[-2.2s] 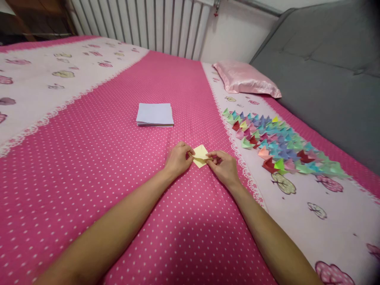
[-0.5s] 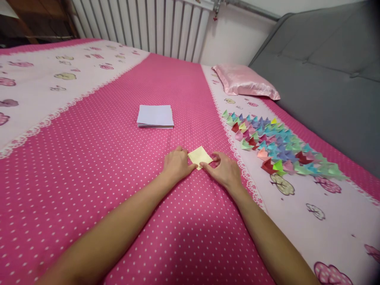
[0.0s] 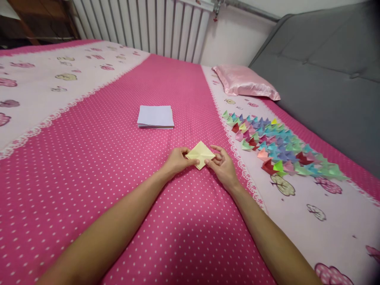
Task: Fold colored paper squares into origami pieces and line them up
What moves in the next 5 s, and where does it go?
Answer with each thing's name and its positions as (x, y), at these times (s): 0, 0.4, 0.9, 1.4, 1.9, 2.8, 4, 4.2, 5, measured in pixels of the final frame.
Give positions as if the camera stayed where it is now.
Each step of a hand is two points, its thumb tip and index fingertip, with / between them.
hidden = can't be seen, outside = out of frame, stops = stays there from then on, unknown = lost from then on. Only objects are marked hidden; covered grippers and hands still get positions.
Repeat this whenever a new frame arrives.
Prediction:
pale yellow origami paper: (201, 154) (201, 152) (201, 155) (199, 156) (198, 157) (203, 158) (207, 165) (206, 164) (205, 161)
left hand: (200, 162)/(196, 158) (205, 161)/(202, 159) (207, 163)/(205, 161) (205, 162)/(200, 160) (205, 161)/(203, 161) (205, 159)/(204, 163) (199, 165)/(204, 165) (203, 164)/(202, 164) (205, 158)/(207, 157)
right hand: (205, 160)/(210, 147) (208, 160)/(213, 151) (204, 162)/(203, 152) (206, 160)/(203, 155) (206, 161)/(203, 158) (204, 162)/(205, 155) (205, 161)/(205, 159) (205, 161)/(205, 159) (208, 160)/(208, 158)

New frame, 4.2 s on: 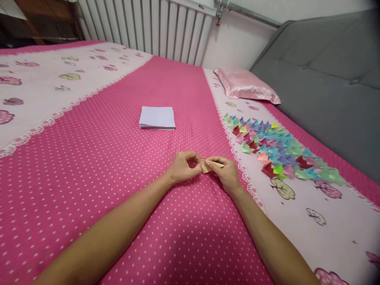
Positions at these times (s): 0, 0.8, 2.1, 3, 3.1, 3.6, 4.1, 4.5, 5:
pale yellow origami paper: (207, 165) (206, 162) (210, 163) (211, 160) (212, 159) (209, 154) (204, 163) (202, 165) (200, 164)
left hand: (204, 166)/(202, 166) (206, 160)/(208, 159) (207, 168)/(206, 169) (203, 165)/(202, 166) (205, 165)/(201, 170) (206, 163)/(201, 170) (204, 153)/(202, 158) (205, 155)/(201, 159) (204, 167)/(204, 158)
right hand: (206, 162)/(206, 161) (209, 161)/(209, 159) (208, 161)/(208, 158) (207, 162)/(208, 156) (208, 161)/(209, 155) (211, 157)/(211, 154) (207, 161)/(202, 157) stops

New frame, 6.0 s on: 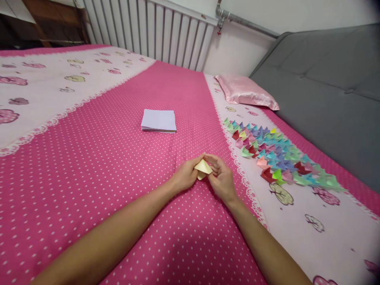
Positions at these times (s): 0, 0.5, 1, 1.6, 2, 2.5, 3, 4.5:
pale yellow origami paper: (203, 168) (205, 165) (200, 163) (207, 171) (208, 171) (205, 179) stops
left hand: (199, 169)/(209, 159) (203, 166)/(209, 161) (212, 172)/(209, 171) (213, 178)/(209, 183) (212, 177)/(209, 187) (198, 176)/(206, 179) (197, 179)/(204, 179) (196, 173)/(200, 174)
right hand: (205, 170)/(206, 155) (213, 168)/(203, 158) (206, 168)/(204, 153) (211, 162)/(211, 165) (210, 162)/(211, 166) (203, 169)/(201, 161) (212, 182)/(209, 176) (205, 175)/(202, 173)

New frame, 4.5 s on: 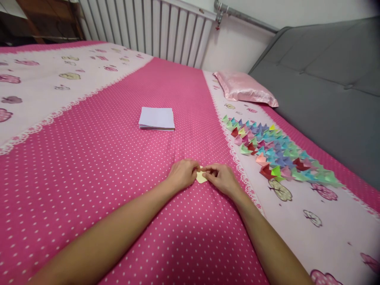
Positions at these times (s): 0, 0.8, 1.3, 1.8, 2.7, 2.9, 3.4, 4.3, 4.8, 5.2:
pale yellow origami paper: (201, 177) (202, 176) (202, 174) (203, 168) (202, 170) (204, 167) (203, 163) (202, 166) (200, 168) (200, 171)
left hand: (195, 171)/(199, 172) (193, 174)/(199, 172) (190, 174)/(200, 174) (201, 170)/(202, 172) (200, 171)/(200, 169) (203, 171)/(196, 168) (204, 166)/(204, 164) (203, 170)/(202, 167) (201, 171)/(201, 173) (201, 172)/(200, 177)
right hand: (204, 173)/(201, 170) (207, 177)/(199, 170) (210, 176)/(201, 168) (204, 171)/(203, 166) (206, 169)/(207, 169) (205, 169)/(209, 164) (208, 166)/(210, 162) (205, 171)/(208, 168) (204, 171)/(202, 168) (204, 172)/(204, 171)

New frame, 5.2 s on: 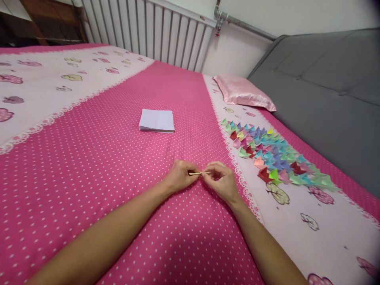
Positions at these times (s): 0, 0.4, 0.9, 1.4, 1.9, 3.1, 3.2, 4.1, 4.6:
pale yellow origami paper: (199, 173) (199, 172) (200, 171) (200, 170) (206, 173) (205, 169) (205, 169) (205, 173) (205, 174)
left hand: (200, 174)/(199, 179) (203, 174)/(199, 179) (203, 173)/(200, 175) (202, 173)/(201, 173) (199, 175)/(202, 175) (205, 167)/(206, 170) (204, 167)/(206, 170) (205, 169)/(206, 173) (205, 171)/(207, 173)
right hand: (203, 174)/(203, 174) (204, 174)/(202, 173) (210, 173)/(206, 167) (204, 171)/(203, 170) (204, 173)/(203, 174) (212, 168)/(209, 169) (210, 169)/(208, 168) (210, 168)/(209, 164) (210, 168)/(206, 165)

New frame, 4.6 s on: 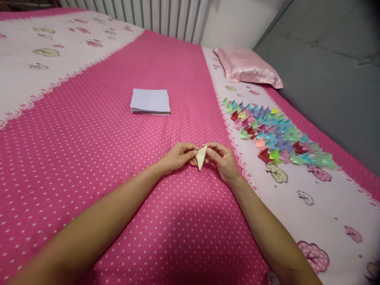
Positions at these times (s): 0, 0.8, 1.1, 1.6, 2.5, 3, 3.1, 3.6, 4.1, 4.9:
left hand: (202, 153)/(204, 155) (202, 153)/(203, 153) (208, 158)/(210, 153) (202, 154)/(208, 154) (208, 163)/(206, 168) (210, 163)/(206, 169) (211, 163)/(206, 169) (205, 157)/(203, 164) (196, 150)/(197, 150) (194, 153)/(196, 154)
right hand: (206, 150)/(203, 147) (201, 156)/(198, 148) (207, 153)/(204, 151) (203, 155)/(198, 146) (202, 153)/(202, 153) (203, 154)/(205, 158) (203, 154)/(206, 158) (202, 152)/(201, 145) (199, 153)/(199, 150) (198, 157)/(198, 158)

